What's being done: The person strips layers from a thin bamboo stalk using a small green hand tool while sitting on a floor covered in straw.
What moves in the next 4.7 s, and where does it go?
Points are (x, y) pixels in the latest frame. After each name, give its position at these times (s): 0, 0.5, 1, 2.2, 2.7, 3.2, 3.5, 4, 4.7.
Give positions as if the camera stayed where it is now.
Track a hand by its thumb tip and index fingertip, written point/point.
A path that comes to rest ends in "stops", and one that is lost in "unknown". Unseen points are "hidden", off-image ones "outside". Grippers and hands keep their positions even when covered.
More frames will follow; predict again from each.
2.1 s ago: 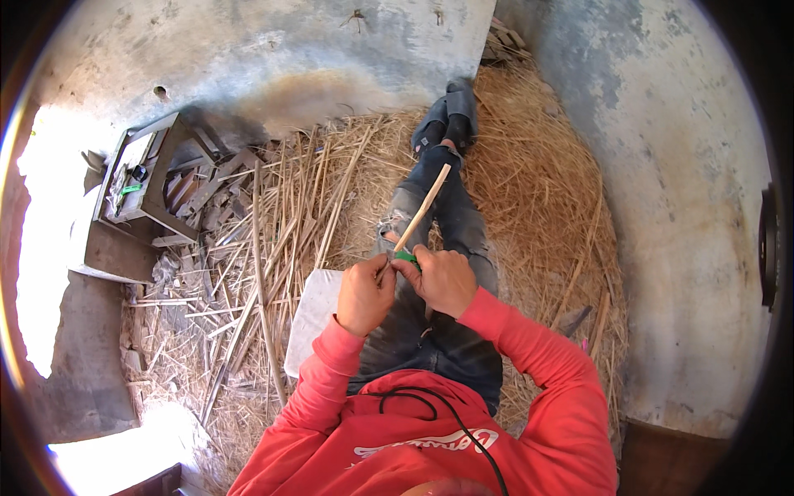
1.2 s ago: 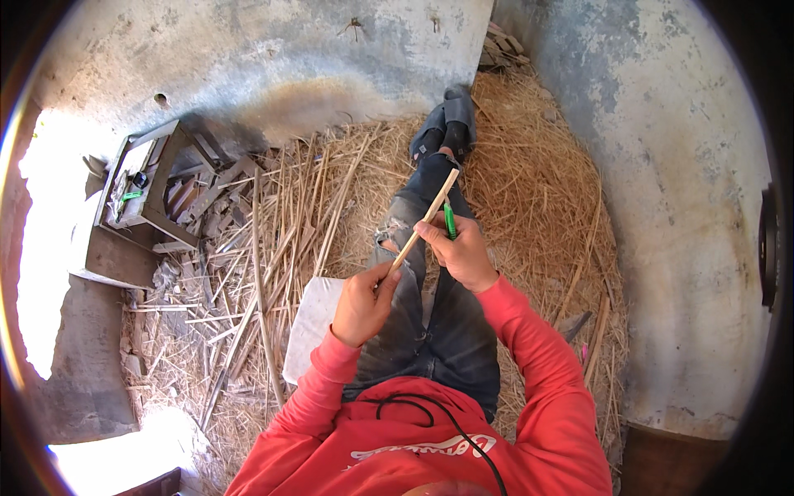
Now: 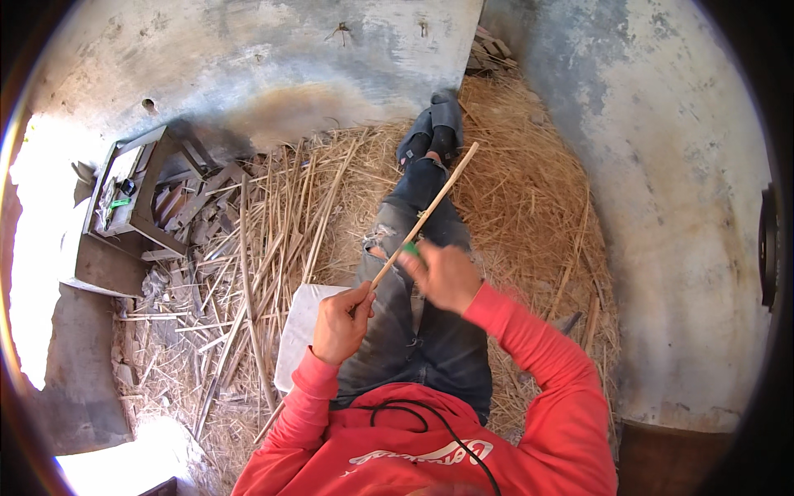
thin bamboo stalk: (388, 265) (386, 273) (397, 283) (384, 266) (388, 265) (372, 274) (370, 273) (361, 255) (372, 264)
green utility knife: (413, 252) (449, 212) (533, 176) (405, 259) (398, 289) (439, 205) (442, 196) (447, 208) (410, 226)
left hand: (371, 296)/(372, 285) (370, 303)/(371, 292) (372, 314)/(374, 302) (362, 306)/(361, 293) (360, 305)/(360, 291) (343, 319)/(345, 305) (343, 318)/(344, 302) (346, 299)/(355, 288) (352, 308)/(359, 300)
right hand: (403, 258)/(421, 258) (427, 241)/(442, 241) (514, 164)/(516, 185) (395, 267)/(407, 264) (395, 286)/(409, 282) (433, 210)/(446, 214) (437, 202)/(449, 214) (440, 217)/(442, 227) (411, 228)/(419, 229)

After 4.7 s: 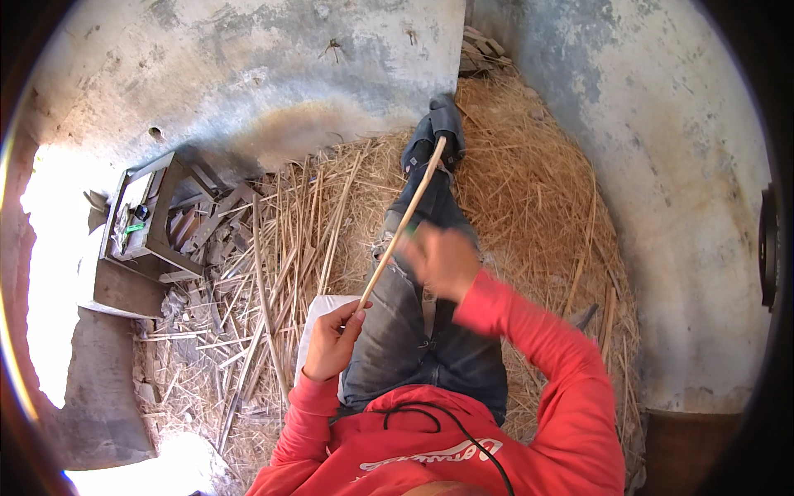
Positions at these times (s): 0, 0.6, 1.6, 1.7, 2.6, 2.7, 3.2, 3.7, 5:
thin bamboo stalk: (380, 269) (378, 273) (380, 279) (382, 278) (387, 291) (383, 288) (373, 266) (380, 264) (355, 272)
green utility knife: (413, 231) (407, 240) (446, 203) (435, 210) (482, 179) (526, 152) (450, 209) (395, 259) (573, 230)
left hand: (362, 313)/(369, 305) (362, 310)/(369, 309) (364, 309)/(369, 309) (365, 308)/(372, 310) (358, 323)/(367, 327) (354, 327)/(364, 331) (350, 304)/(365, 313) (365, 290)/(369, 299) (332, 315)/(339, 321)
right hand: (413, 232)/(423, 232) (398, 250)/(417, 255) (435, 208)/(456, 217) (425, 220)/(440, 226) (460, 174)/(463, 169) (505, 141)/(501, 145) (447, 215)/(454, 229) (392, 261)/(408, 255) (566, 228)/(577, 238)

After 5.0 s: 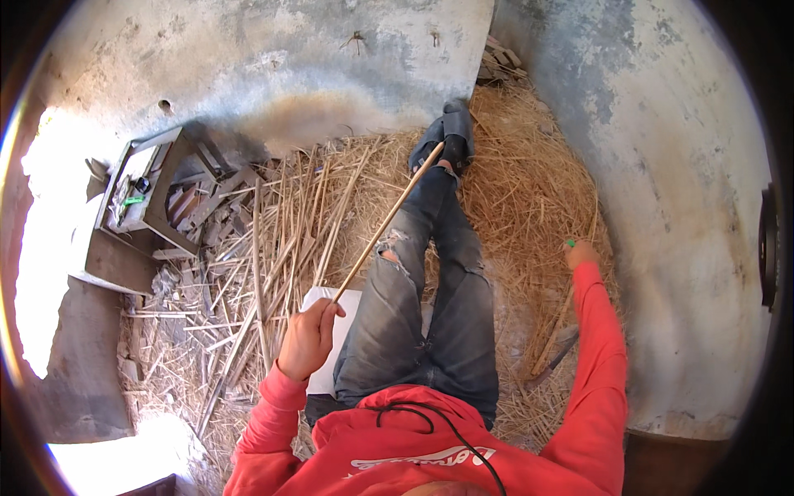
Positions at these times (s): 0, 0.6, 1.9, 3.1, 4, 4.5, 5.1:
thin bamboo stalk: (357, 267) (399, 262) (389, 259) (375, 287) (397, 254) (241, 175) (400, 233)
green utility knife: (571, 244) (411, 261) (414, 260) hidden (478, 203) (412, 271) (502, 212)
left hand: (331, 308)/(337, 315) (381, 292)/(377, 293) (370, 292)/(368, 291) (338, 324)/(341, 324) (362, 293)/(369, 295) (187, 227)/(205, 215) (389, 323)/(399, 306)
right hand: (564, 241)/(574, 252) (406, 271)/(425, 273) (404, 267)/(423, 272) (529, 156)/(528, 185) (456, 187)/(444, 205) (386, 284)/(383, 274) (498, 181)/(481, 195)

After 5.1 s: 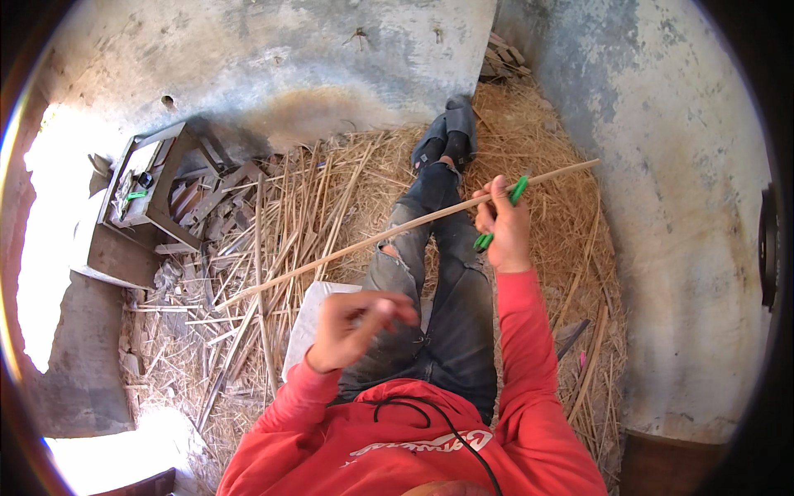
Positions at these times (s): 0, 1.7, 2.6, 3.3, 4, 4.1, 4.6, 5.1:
thin bamboo stalk: (403, 227) (415, 224) (405, 276) (432, 187) (429, 200) (432, 203) (429, 185) (430, 227)
green utility knife: (505, 208) (409, 251) (604, 159) (407, 263) (417, 249) (424, 242) (407, 243) (498, 161)
left hand: (389, 316)/(400, 300) (379, 294)/(383, 280) (316, 357)/(327, 348) (376, 279)/(392, 274) (380, 295)/(392, 282) (380, 298)/(391, 285) (377, 282)/(390, 269) (358, 315)/(371, 303)
right hand: (501, 177)/(484, 191) (410, 256)/(431, 251) (594, 154)/(595, 167) (406, 266)/(427, 263) (412, 257)/(432, 253) (417, 250)/(435, 247) (407, 253)/(431, 244) (492, 165)/(493, 177)

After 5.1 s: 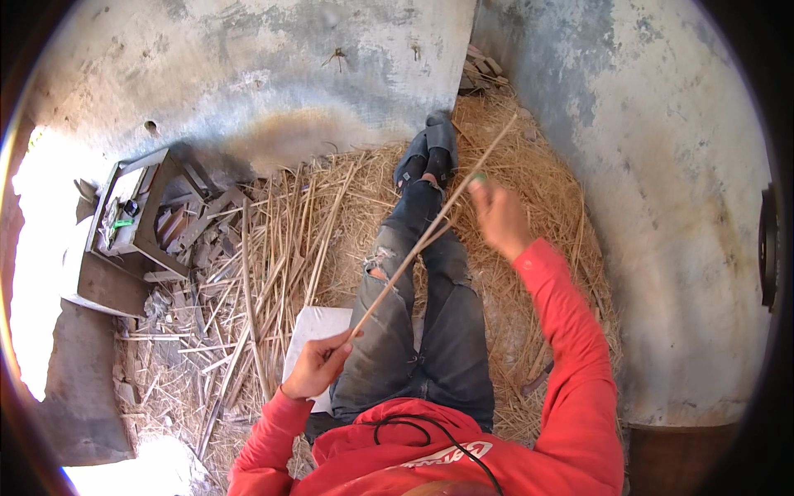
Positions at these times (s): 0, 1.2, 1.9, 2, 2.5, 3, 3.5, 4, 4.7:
thin bamboo stalk: (416, 249) (415, 264) (401, 255) (415, 255) (413, 252) (397, 257) (400, 245) (389, 255) (390, 247)
green utility knife: (479, 179) (501, 180) (530, 186) (513, 186) (486, 196) (436, 213) (406, 261) (454, 219) (394, 262)
left hand: (351, 341)/(362, 328) (334, 362)/(344, 349) (313, 367)/(327, 360) (320, 363)/(335, 359) (350, 338)/(366, 327) (368, 318)/(375, 304) (356, 328)/(369, 317) (342, 335)/(359, 321) (347, 327)/(359, 307)
right hand: (474, 184)/(475, 194) (490, 186)/(499, 192) (522, 162)/(507, 180) (500, 167)/(488, 182) (470, 173)/(453, 189) (421, 225)/(437, 232) (398, 269)/(417, 265) (440, 224)/(450, 237) (387, 272)/(416, 269)

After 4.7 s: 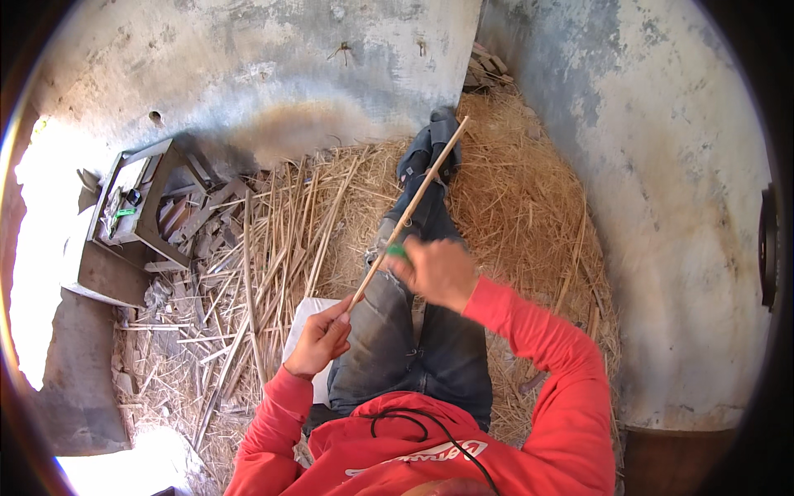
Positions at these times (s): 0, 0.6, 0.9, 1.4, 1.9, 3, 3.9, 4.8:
thin bamboo stalk: (393, 236) (388, 230) (407, 239) (384, 246) (346, 284) (383, 259) (389, 257) (394, 275)
green utility knife: (397, 250) (444, 203) (465, 188) (400, 259) hidden (407, 237) hidden (437, 253)
left hand: (348, 315)/(360, 296) (337, 321)/(353, 303) (349, 325)/(364, 309) (370, 275)/(369, 258) (335, 318)/(332, 303) (375, 288)/(379, 278) (382, 287)/(382, 274) (381, 291)/(396, 291)
right hand: (390, 261)/(419, 258) (434, 209)/(439, 220) (434, 190)/(433, 198) (391, 265)/(413, 262) (509, 153)/(509, 184) (409, 239)/(421, 250) (417, 232)/(422, 242) (411, 251)/(410, 252)

